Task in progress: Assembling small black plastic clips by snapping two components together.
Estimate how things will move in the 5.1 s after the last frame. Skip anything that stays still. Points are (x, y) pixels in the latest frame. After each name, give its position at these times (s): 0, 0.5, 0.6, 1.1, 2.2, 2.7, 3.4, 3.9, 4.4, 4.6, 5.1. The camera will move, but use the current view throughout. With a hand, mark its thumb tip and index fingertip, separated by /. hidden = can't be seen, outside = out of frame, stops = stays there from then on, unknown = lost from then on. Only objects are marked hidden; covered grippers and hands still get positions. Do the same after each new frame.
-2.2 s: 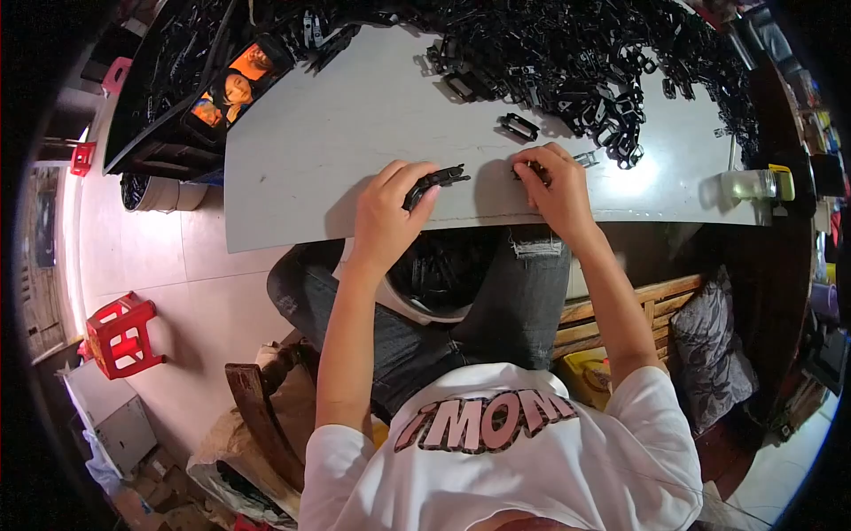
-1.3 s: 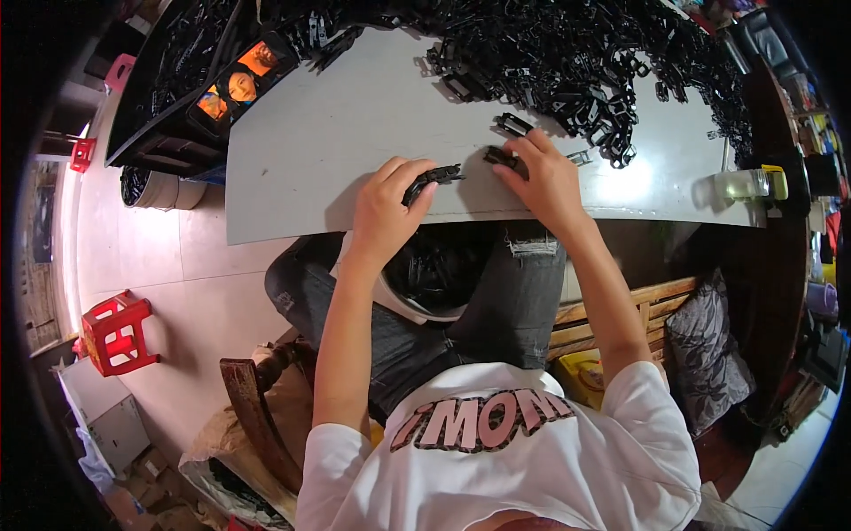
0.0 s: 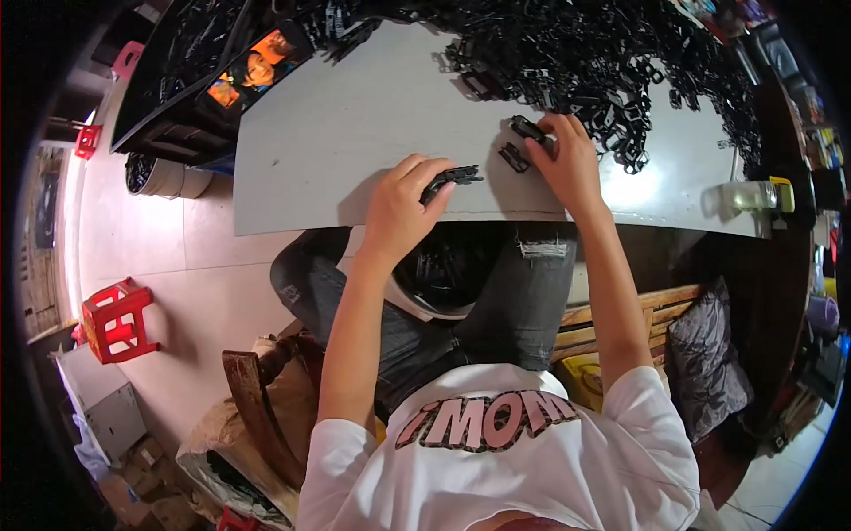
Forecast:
black plastic clip frame: (529, 130) (523, 156) (520, 159) (473, 181) hidden hidden hidden hidden hidden hidden hidden
bunch of black clip bodies: hidden hidden hidden hidden hidden hidden (384, 62) (380, 84) (382, 94) stops
black plastic clip body: hidden hidden hidden hidden hidden hidden hidden (431, 118) (453, 171) (449, 184) (455, 187)
black plastic clip frame: hidden hidden hidden hidden hidden hidden hidden (582, 161) (579, 174) (548, 162) (517, 163)
left hand: (449, 186)/(448, 167) (452, 188)/(449, 169) (452, 188)/(450, 168) (452, 189)/(455, 159) (458, 122)/(467, 103) (378, 32)/(361, 3) (407, 83)/(401, 60) (440, 129)/(429, 108) (462, 177)/(454, 163) (458, 192)/(451, 174) (463, 196)/(458, 175)
right hand: (534, 140)/(540, 119) (521, 164)/(532, 147) (520, 166)/(532, 149) (482, 195)/(475, 169) (539, 161)/(537, 144) (470, 121)/(468, 98) (494, 122)/(476, 103) (580, 153)/(587, 144) (570, 178)/(576, 158) (543, 169)/(548, 147) (517, 170)/(514, 147)

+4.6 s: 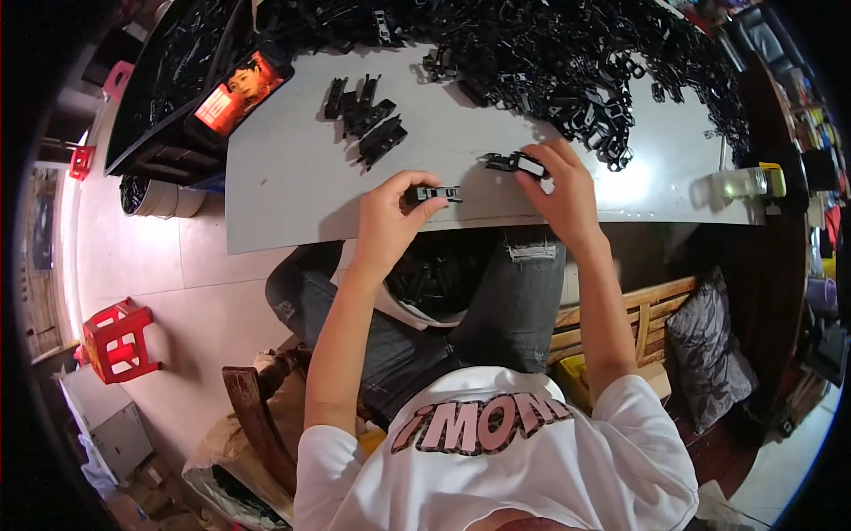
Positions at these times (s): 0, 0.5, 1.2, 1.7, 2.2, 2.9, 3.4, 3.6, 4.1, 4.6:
black plastic clip body: (433, 194) (439, 196) (425, 193) (445, 199) (448, 200) (388, 198) hidden hidden hidden hidden
black plastic clip frame: (531, 166) (500, 169) hidden hidden hidden hidden hidden hidden hidden hidden
black plastic clip body: (384, 145) (384, 145) (384, 145) (384, 145) (384, 145) (384, 145) (389, 145) (397, 150) (407, 166) (420, 177)
left hand: (442, 201)/(435, 183) (447, 205)/(442, 184) (434, 201)/(437, 168) (446, 204)/(446, 166) (443, 196)/(452, 187) (400, 187)/(409, 174) (382, 166)/(373, 158) (394, 173)/(385, 164) (415, 177)/(409, 141) (431, 176)/(421, 156)
right hand: (526, 173)/(530, 151) (500, 176)/(496, 153) (453, 210)/(445, 181) (455, 216)/(477, 204) (544, 116)/(529, 94) (537, 106)/(532, 92) (518, 158)/(506, 139) (531, 148)/(513, 126) (518, 136)/(517, 119) (513, 135)/(518, 123)

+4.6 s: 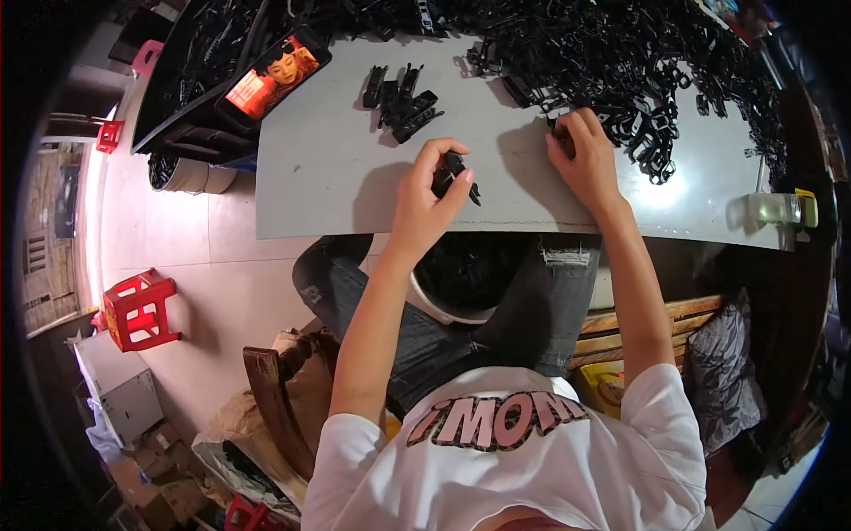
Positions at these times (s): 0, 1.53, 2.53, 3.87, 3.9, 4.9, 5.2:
black plastic clip body: (459, 175) (484, 198) (454, 185) (485, 210) stops
small black clip insert: (558, 125) (493, 147) (527, 191) (540, 175) (539, 175) hidden hidden
small black clip insert: hidden (550, 166) (548, 146) stops
black plastic clip frame: hidden hidden hidden (553, 168) (553, 168) (517, 203) (509, 203)
left hand: (470, 174)/(460, 153) (505, 163)/(512, 167) (449, 171)/(456, 175) (491, 222)/(492, 204) (491, 222)/(492, 203) (481, 213)/(492, 184) (489, 210)/(495, 179)
right hand: (555, 137)/(561, 125) (553, 172)/(551, 150) (622, 175)/(618, 155) (566, 181)/(549, 157) (564, 182)/(546, 158) (525, 215)/(514, 189) (519, 220)/(506, 192)

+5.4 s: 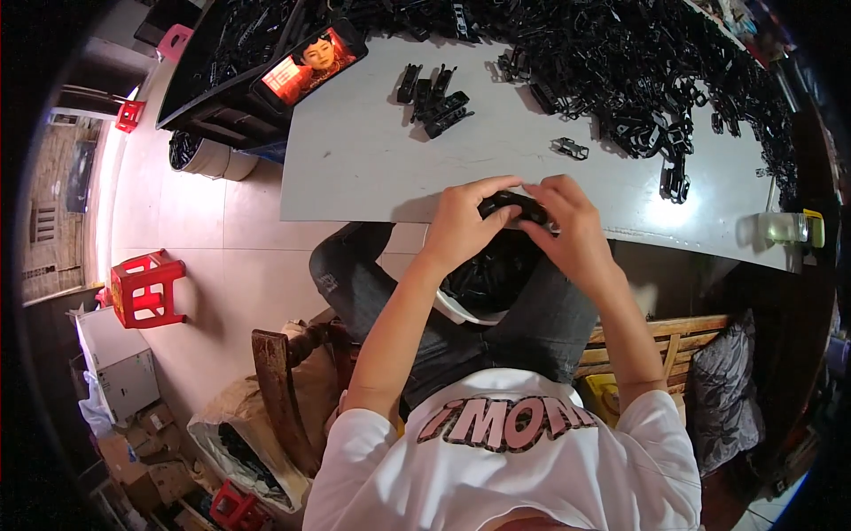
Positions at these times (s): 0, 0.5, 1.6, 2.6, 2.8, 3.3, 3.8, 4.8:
black plastic clip body: (448, 121) (448, 121) (484, 166) (488, 180) (495, 180) (489, 182) (489, 181) (506, 242)
black plastic clip frame: hidden hidden hidden (636, 173) (645, 178) (610, 166) (570, 147) (533, 243)
left hand: (517, 208)/(518, 177) (515, 202)/(520, 184) (472, 172)/(468, 154) (489, 183)/(490, 168) (490, 180)/(492, 168) (484, 178)/(489, 171) (483, 178)/(488, 170) (509, 248)/(516, 214)
right hand: (531, 223)/(531, 191) (524, 222)/(535, 223) (637, 186)/(643, 188) (636, 183)/(632, 163) (638, 181)/(640, 160) (604, 174)/(608, 155) (576, 158)/(578, 142) (526, 260)/(537, 244)

